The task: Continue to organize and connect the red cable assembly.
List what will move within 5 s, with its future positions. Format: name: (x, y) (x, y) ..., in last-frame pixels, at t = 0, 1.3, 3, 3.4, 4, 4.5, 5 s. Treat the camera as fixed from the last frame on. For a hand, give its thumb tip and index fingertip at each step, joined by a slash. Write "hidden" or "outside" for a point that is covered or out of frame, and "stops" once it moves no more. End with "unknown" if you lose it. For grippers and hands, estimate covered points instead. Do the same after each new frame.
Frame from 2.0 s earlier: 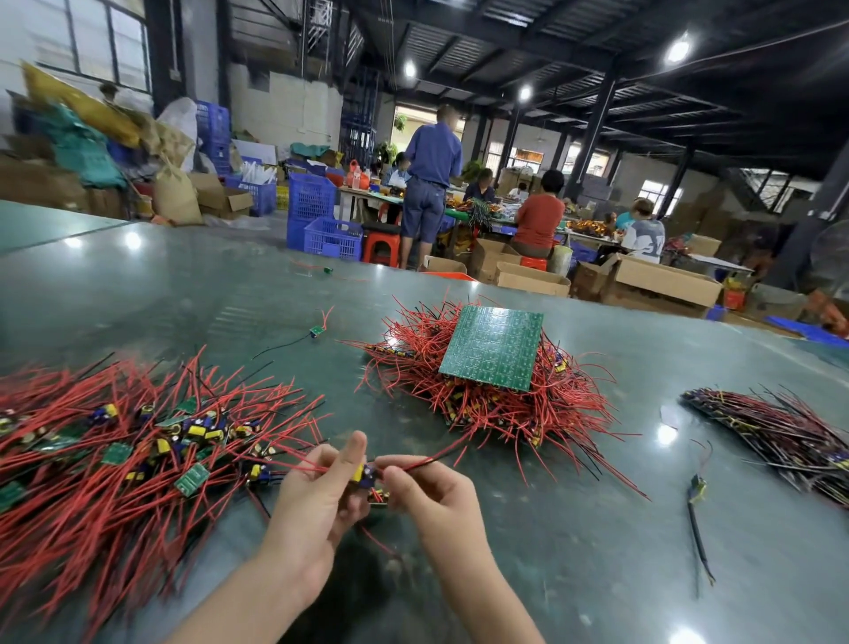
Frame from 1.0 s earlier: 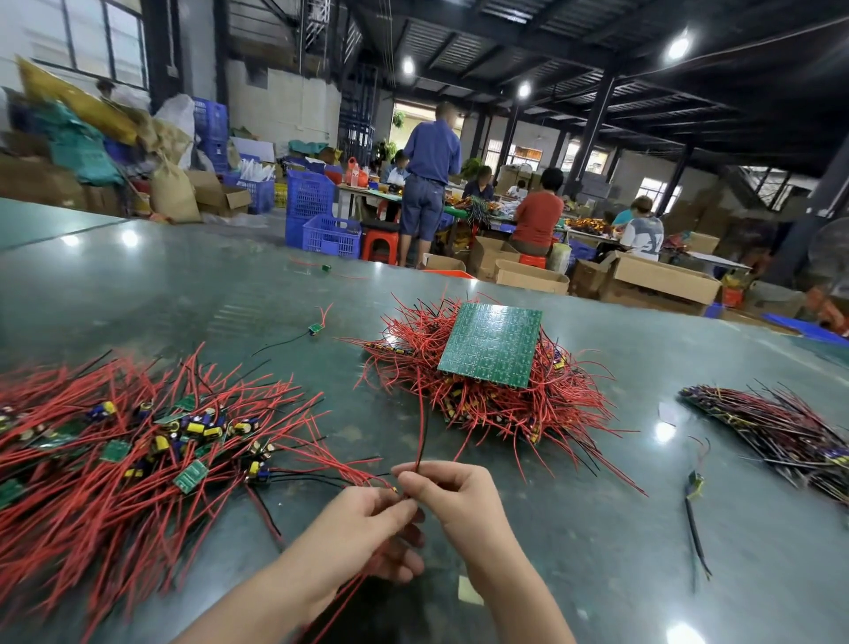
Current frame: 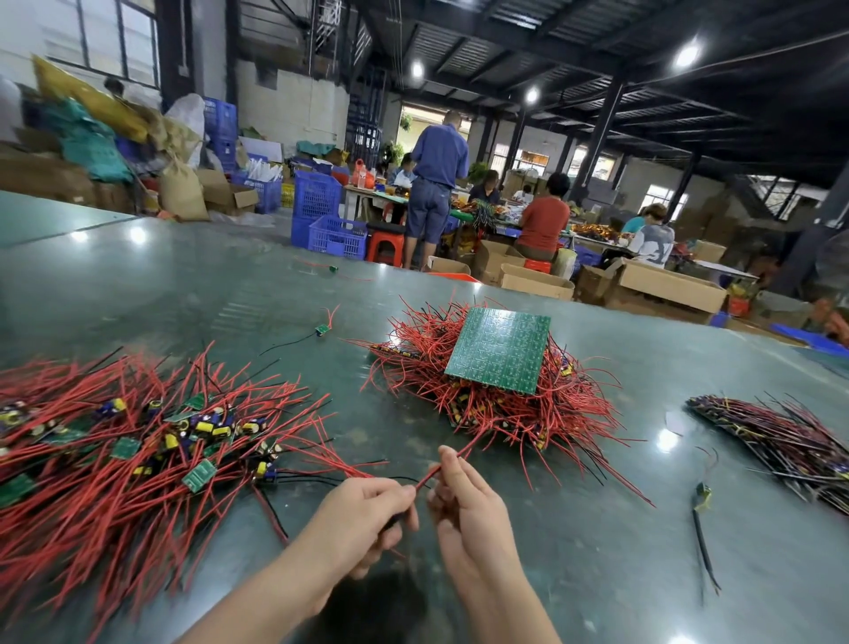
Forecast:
small circuit module with red and black wires: hidden hidden (410, 474) (411, 480) (456, 450) (439, 453) (455, 450)
small circuit module with red and black wires: hidden hidden (385, 475) (389, 479) (383, 498) (378, 494) (401, 497)
left hand: (417, 483)/(417, 528) (402, 515)/(403, 471) unknown
right hand: (437, 457)/(430, 457) (467, 462)/(451, 453) (412, 475)/(404, 478) (409, 474)/(393, 477) (459, 462)/(432, 458) (438, 453)/(427, 423) (458, 444)/(454, 433)

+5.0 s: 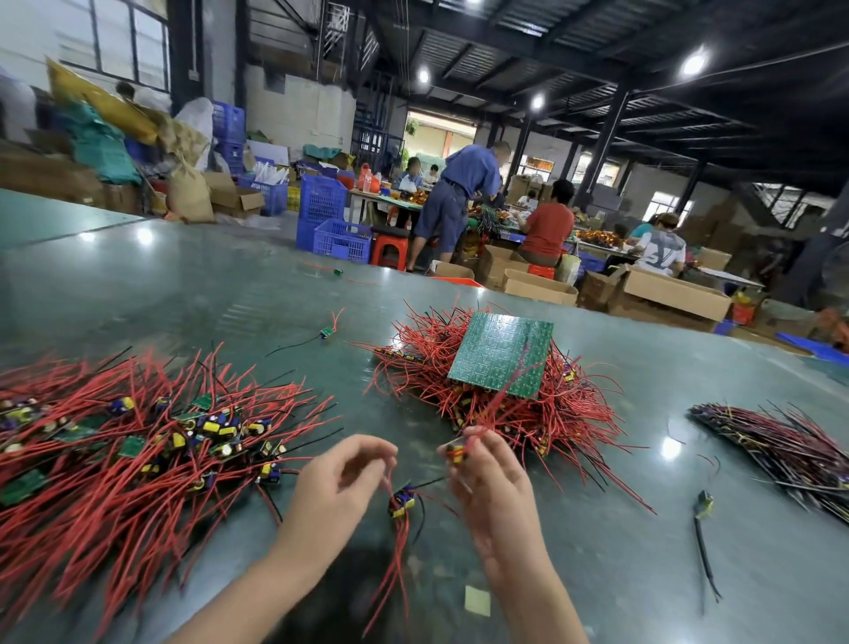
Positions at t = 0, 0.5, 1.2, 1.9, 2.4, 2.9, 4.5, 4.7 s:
small circuit module with red and black wires: (458, 453) (399, 499) (417, 483) (422, 478) (421, 488) (416, 491) (413, 485) (416, 484)
left hand: (376, 470)/(393, 457) (422, 536)/(434, 495) (433, 484)/(425, 511) (422, 475)/(430, 507) (423, 484)/(433, 518) (424, 492)/(427, 526) (401, 492)/(396, 519) (402, 481)/(391, 497)
right hand: (460, 447)/(457, 436) (394, 494)/(399, 482) (419, 471)/(421, 473) (439, 454)/(439, 455) (483, 444)/(484, 442) (522, 440)/(525, 446) (409, 478)/(402, 466) (412, 477)/(402, 471)

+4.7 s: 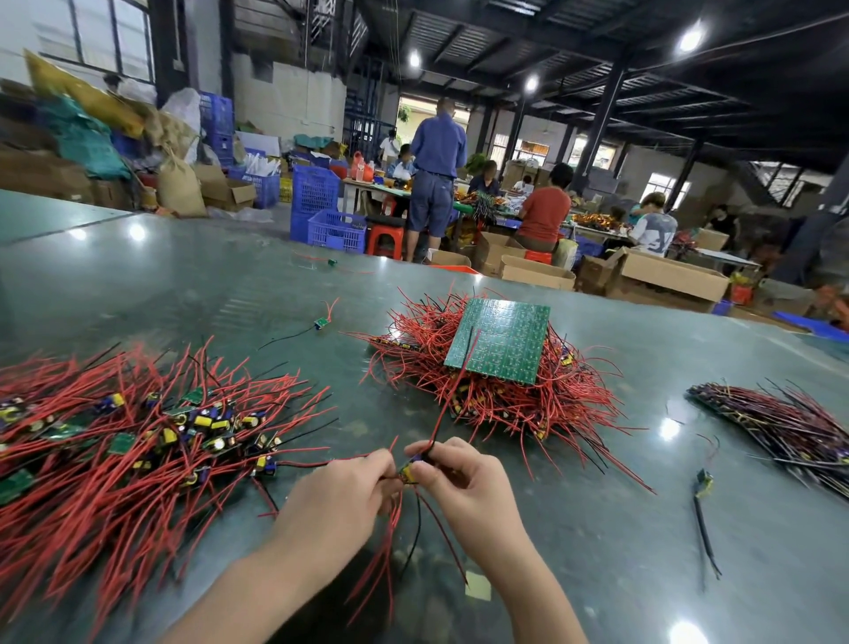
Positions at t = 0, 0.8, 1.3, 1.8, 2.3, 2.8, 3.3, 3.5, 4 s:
small circuit module with red and black wires: (413, 471) (442, 438) (469, 433) (405, 455) (411, 460) (420, 466) (415, 462) (401, 450) hidden
left hand: (398, 470)/(387, 485) (393, 454)/(395, 468) (377, 467)/(376, 484) (402, 467)/(410, 472) (402, 468)/(417, 456) (410, 475)/(417, 469) (397, 467)/(406, 478) (385, 457)/(391, 470) (227, 390)/(236, 351)
right hand: (409, 465)/(397, 459) (445, 441)/(434, 419) (473, 431)/(465, 420) (415, 446)/(415, 439) (431, 444)/(425, 444) (434, 439)/(436, 449) (471, 430)/(476, 432) (490, 421)/(486, 415) (441, 485)/(408, 446)

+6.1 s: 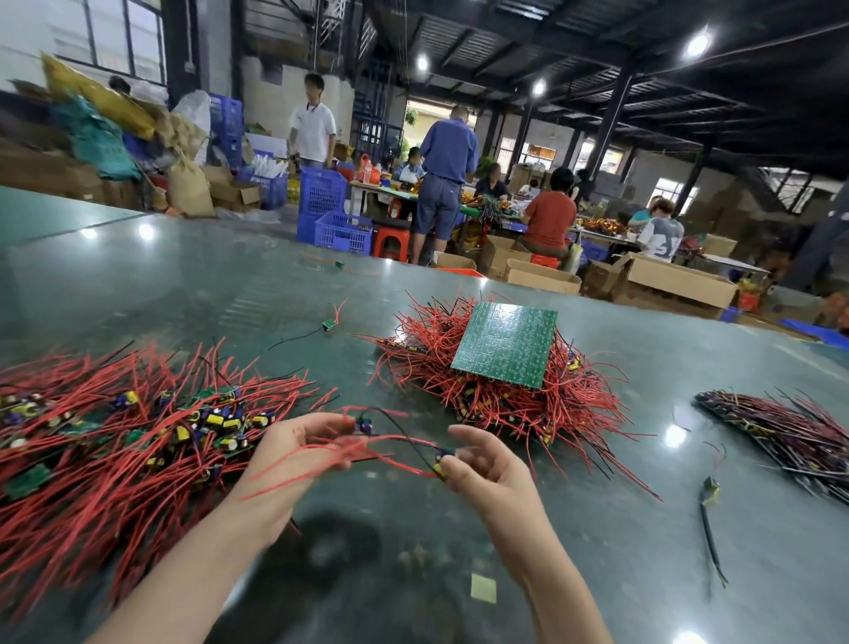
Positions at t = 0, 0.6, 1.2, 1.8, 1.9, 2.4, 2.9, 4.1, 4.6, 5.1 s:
small circuit module with red and black wires: (442, 465) (476, 450) (414, 482) (434, 476) (430, 476) (429, 480) (428, 495) (405, 464) (416, 472) (416, 475)
small circuit module with red and black wires: (362, 425) (353, 485) (348, 485) stops
left hand: (365, 460)/(360, 437) (369, 443)/(375, 445) (416, 510)/(427, 486) (423, 487)/(426, 494) (423, 488)/(424, 494) (414, 491)/(417, 501) (410, 497)/(415, 512) (395, 472)/(405, 483) (406, 491)/(410, 494) (399, 515)/(386, 511)
right hand: (438, 464)/(440, 436) (478, 446)/(469, 433) (413, 470)/(408, 464) (440, 452)/(429, 456) (435, 453)/(429, 455) (452, 445)/(451, 440) (486, 443)/(485, 438) (496, 422)/(464, 425) (412, 462)/(410, 467) (416, 458)/(411, 473)

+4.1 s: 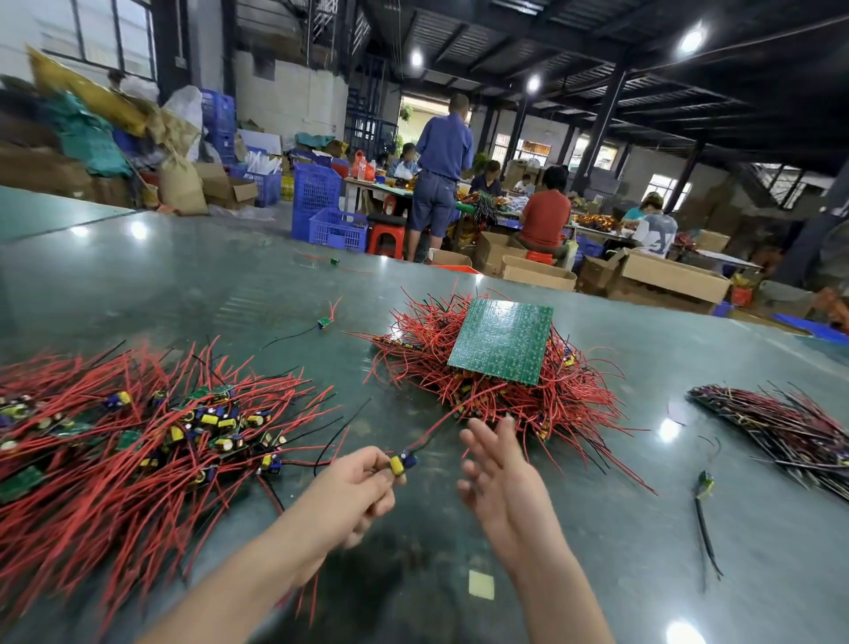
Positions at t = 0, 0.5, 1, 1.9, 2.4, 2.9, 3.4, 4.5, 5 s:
small circuit module with red and black wires: (402, 462) (413, 470) (413, 473) (477, 440) (488, 441) (487, 434) (390, 396) hidden hidden
small circuit module with red and black wires: (339, 483) (339, 483) (339, 483) (339, 483) (339, 483) (339, 483) (339, 483) (389, 462) (405, 474)
left hand: (391, 470)/(401, 481) (403, 488)/(406, 492) (396, 513)/(383, 509) (408, 498)/(406, 499) (390, 526)/(385, 522) (380, 454)/(383, 460) (355, 409)/(360, 420) (378, 483)/(388, 462) (358, 449)/(369, 420)
right hand: (492, 419)/(460, 423) (409, 460)/(406, 465) (412, 456)/(408, 471) (484, 433)/(466, 436) (497, 430)/(483, 442) (490, 429)/(480, 437) (430, 442)/(417, 434) (387, 478)/(391, 452) (403, 467)/(392, 451)

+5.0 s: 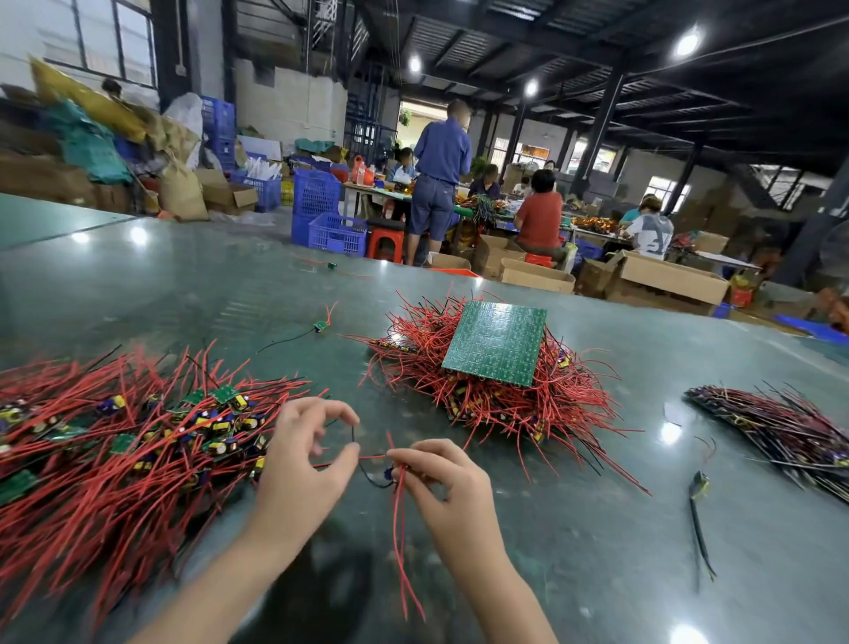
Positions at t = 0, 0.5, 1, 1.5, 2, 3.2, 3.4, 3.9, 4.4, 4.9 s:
small circuit module with red and black wires: (395, 474) (386, 472) (388, 464) (369, 461) (352, 460) (330, 449) (356, 466) (355, 472) (322, 455) (316, 458)
left hand: (349, 451)/(359, 421) (394, 484)/(410, 473) (408, 473)/(405, 480) (387, 462)/(385, 477) (387, 458)/(381, 472) (361, 437)/(355, 460) (389, 457)/(385, 471) (392, 474)/(390, 484) (381, 448)/(338, 467) (370, 435)/(335, 475)
right hand: (395, 468)/(384, 452) (395, 460)/(388, 447) (407, 452)/(404, 458) (418, 448)/(410, 451) (404, 452)/(398, 471) (411, 451)/(404, 431) (396, 458)/(392, 461) (434, 440)/(429, 457) (429, 448)/(422, 457) (460, 467)/(461, 477)

